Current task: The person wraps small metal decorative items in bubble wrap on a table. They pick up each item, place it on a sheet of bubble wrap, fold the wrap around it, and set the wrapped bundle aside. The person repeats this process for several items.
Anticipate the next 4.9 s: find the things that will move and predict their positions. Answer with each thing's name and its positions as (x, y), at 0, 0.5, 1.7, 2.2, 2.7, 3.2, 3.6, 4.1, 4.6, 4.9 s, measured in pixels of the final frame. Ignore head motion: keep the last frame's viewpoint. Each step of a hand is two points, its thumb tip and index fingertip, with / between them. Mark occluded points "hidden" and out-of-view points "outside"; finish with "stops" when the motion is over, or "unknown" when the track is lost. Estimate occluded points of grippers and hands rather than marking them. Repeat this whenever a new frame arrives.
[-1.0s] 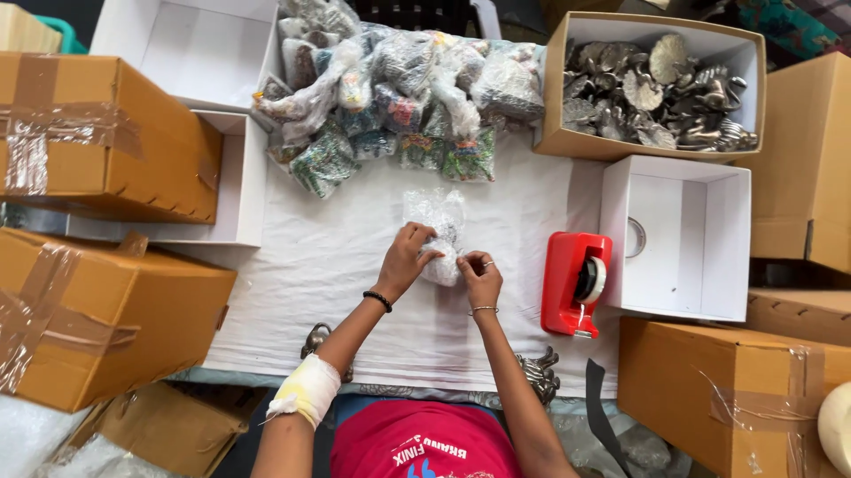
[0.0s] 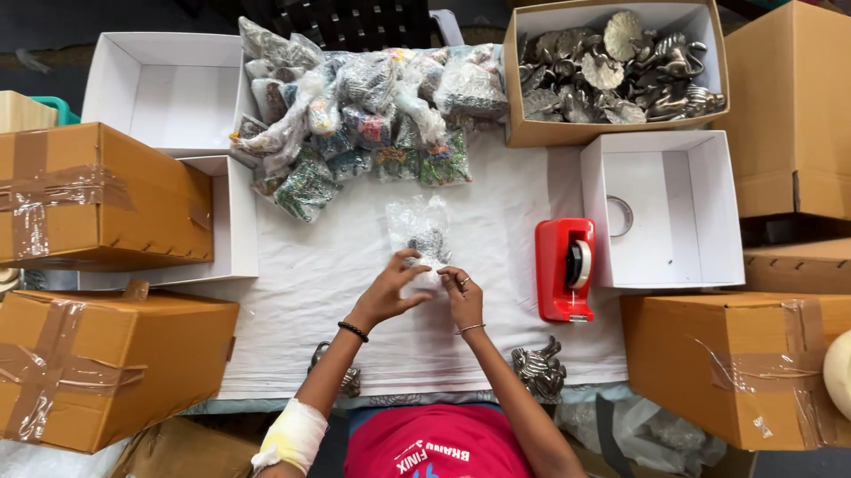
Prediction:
metal ornament in bubble wrap: (424, 244) (426, 244) (422, 243) (418, 244) (414, 238) (415, 236) (419, 248) (427, 258) (430, 273) (431, 274)
strip of clear tape: hidden hidden (573, 303) (580, 327) (449, 259) hidden hidden hidden hidden hidden
left hand: (426, 288)/(427, 268) (432, 266)/(434, 267) (432, 260)/(423, 254) (422, 250)/(417, 252) (423, 245)/(414, 246) (419, 243)/(414, 242) (394, 228)/(370, 231) (409, 233)/(407, 248) (422, 246)/(424, 248) (420, 243)/(425, 227)
right hand: (443, 275)/(440, 271) (438, 278)/(443, 267) (574, 313)/(581, 302) (567, 331)/(580, 326) (441, 267)/(456, 245) (424, 248)/(456, 227) (443, 240)/(456, 233) (441, 236)/(444, 226) (432, 260)/(431, 243) (436, 257)/(435, 246)

